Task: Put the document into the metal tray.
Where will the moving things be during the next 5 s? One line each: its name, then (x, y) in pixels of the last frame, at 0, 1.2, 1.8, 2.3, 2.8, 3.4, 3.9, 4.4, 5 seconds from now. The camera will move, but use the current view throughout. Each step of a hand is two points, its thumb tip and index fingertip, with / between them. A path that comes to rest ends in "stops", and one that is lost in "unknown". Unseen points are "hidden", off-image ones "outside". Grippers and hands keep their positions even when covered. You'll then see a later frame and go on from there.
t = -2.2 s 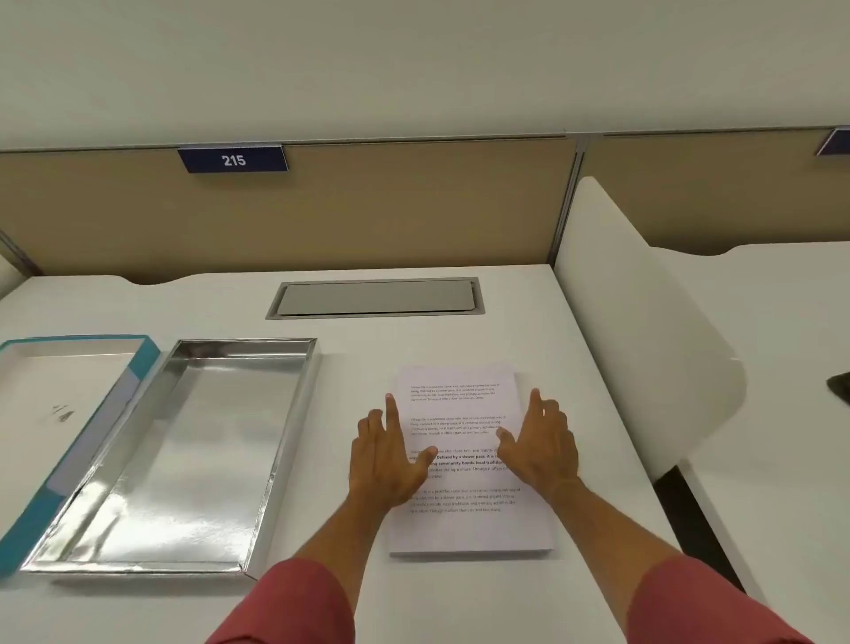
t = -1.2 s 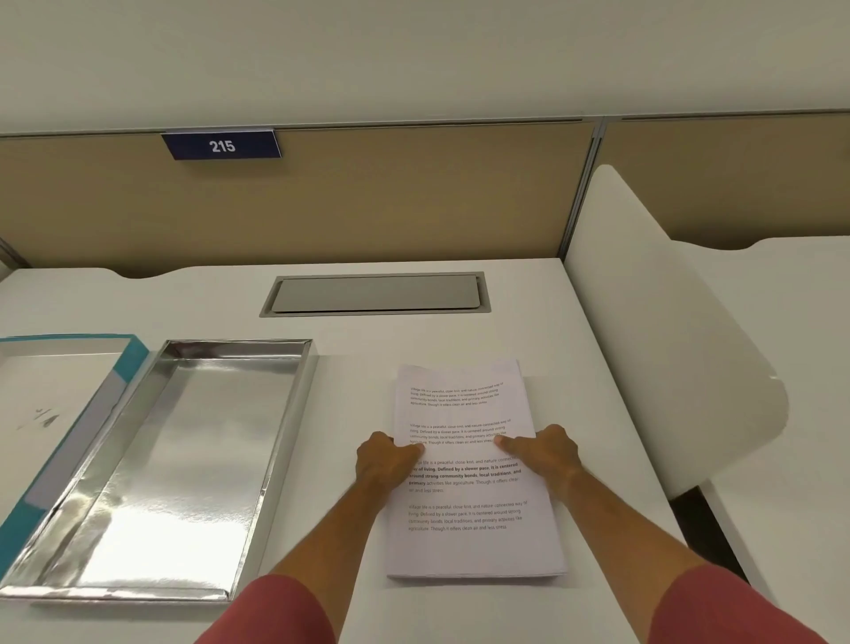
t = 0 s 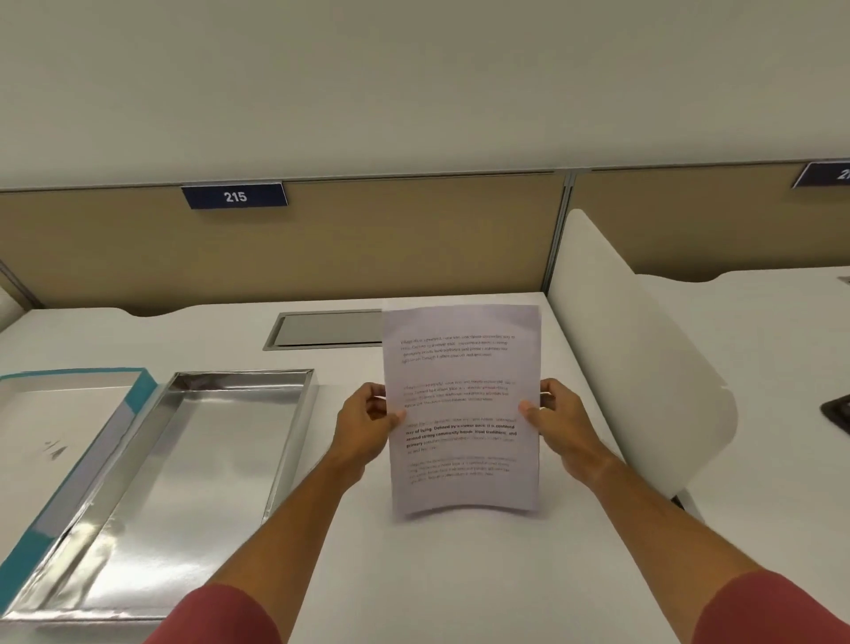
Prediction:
stack of printed white paper: (464, 413) (466, 417) (465, 417) (439, 421) (333, 443) (179, 471) (177, 476) (183, 478) (183, 481)
left hand: (400, 412)/(394, 400) (399, 411)/(391, 399) (392, 416)/(387, 407) (359, 411)/(354, 406) (255, 435)/(248, 440) (133, 447)/(122, 452) (146, 455)/(131, 458) (151, 460)/(145, 454) (162, 462)/(154, 460)
right hand: (523, 402)/(522, 397) (526, 410)/(522, 391) (527, 419)/(526, 408) (505, 403)/(498, 394) (403, 415)/(410, 425) (257, 452)/(261, 452) (247, 454)/(249, 455) (253, 461)/(252, 458) (248, 467)/(251, 461)

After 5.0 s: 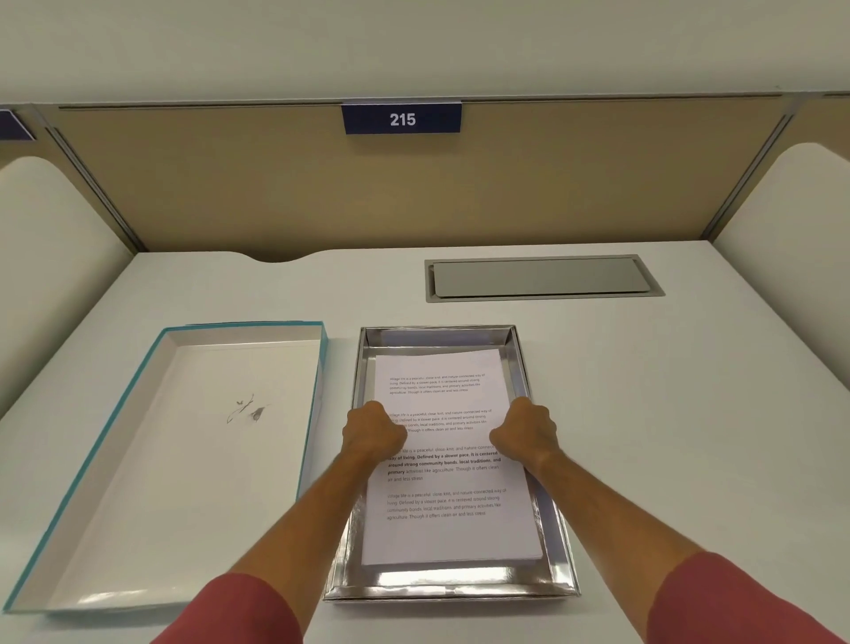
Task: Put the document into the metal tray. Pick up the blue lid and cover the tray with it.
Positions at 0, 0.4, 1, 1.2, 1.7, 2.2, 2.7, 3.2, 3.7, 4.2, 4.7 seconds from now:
stack of printed white paper: (445, 449) (444, 448) (447, 449) (446, 449) (447, 448) (445, 448) (439, 448) (441, 446) (442, 455) (432, 475) (432, 475)
left hand: (398, 427)/(389, 424) (411, 443)/(387, 421) (411, 566)/(386, 462) (418, 569)/(382, 462) (382, 390)/(399, 415) (364, 387)/(399, 415) (369, 386)/(396, 405) (366, 386)/(400, 410) (355, 393)/(395, 414) (404, 425)/(384, 417) (377, 452)/(321, 394)
right hand: (500, 433)/(507, 427) (490, 450)/(503, 434) (505, 559)/(506, 465) (506, 563)/(506, 466) (482, 430)/(492, 442) (484, 435)/(491, 428) (466, 378)/(475, 359) (473, 385)/(490, 350) (498, 433)/(492, 436) (463, 433)/(483, 404) (397, 469)/(426, 392)

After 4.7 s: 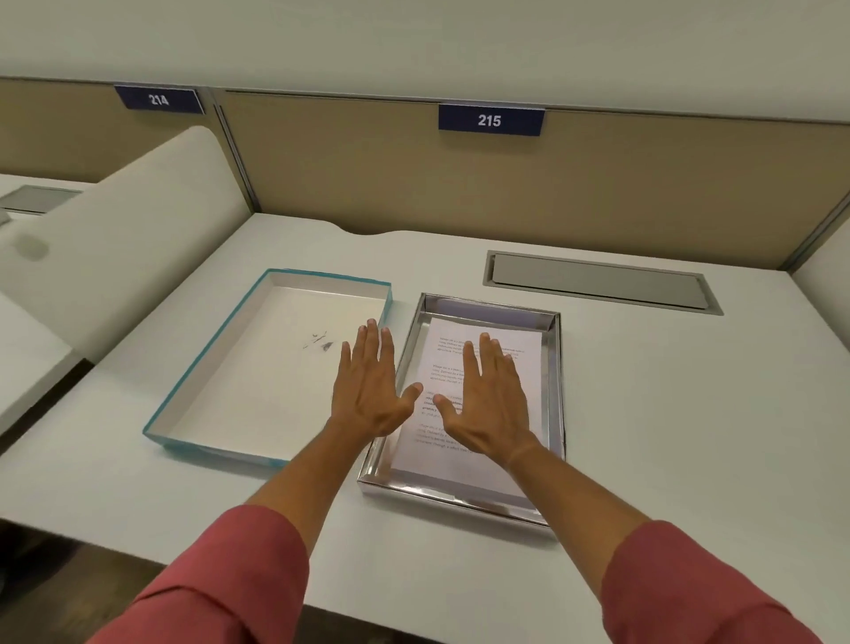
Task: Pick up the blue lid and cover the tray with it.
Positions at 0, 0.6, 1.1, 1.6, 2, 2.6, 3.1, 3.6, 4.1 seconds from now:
blue box lid with white panel: (283, 364) (280, 361) (294, 298) (350, 233) (447, 284) (485, 361) (480, 389) stops
left hand: (419, 378)/(383, 325) (361, 384)/(355, 379) (319, 271)/(323, 276) (293, 185)/(297, 185) (349, 269)/(356, 259) (403, 350)/(398, 367) (399, 375)/(391, 374) (402, 383)/(396, 362) (439, 404)/(421, 351)
right hand: (433, 394)/(468, 340) (409, 395)/(455, 351) (418, 359)/(459, 323) (460, 304)/(471, 299) (531, 324)/(517, 334) (574, 377)/(576, 376) (561, 403)/(562, 417) (554, 408)/(561, 424) (497, 394)/(536, 359)

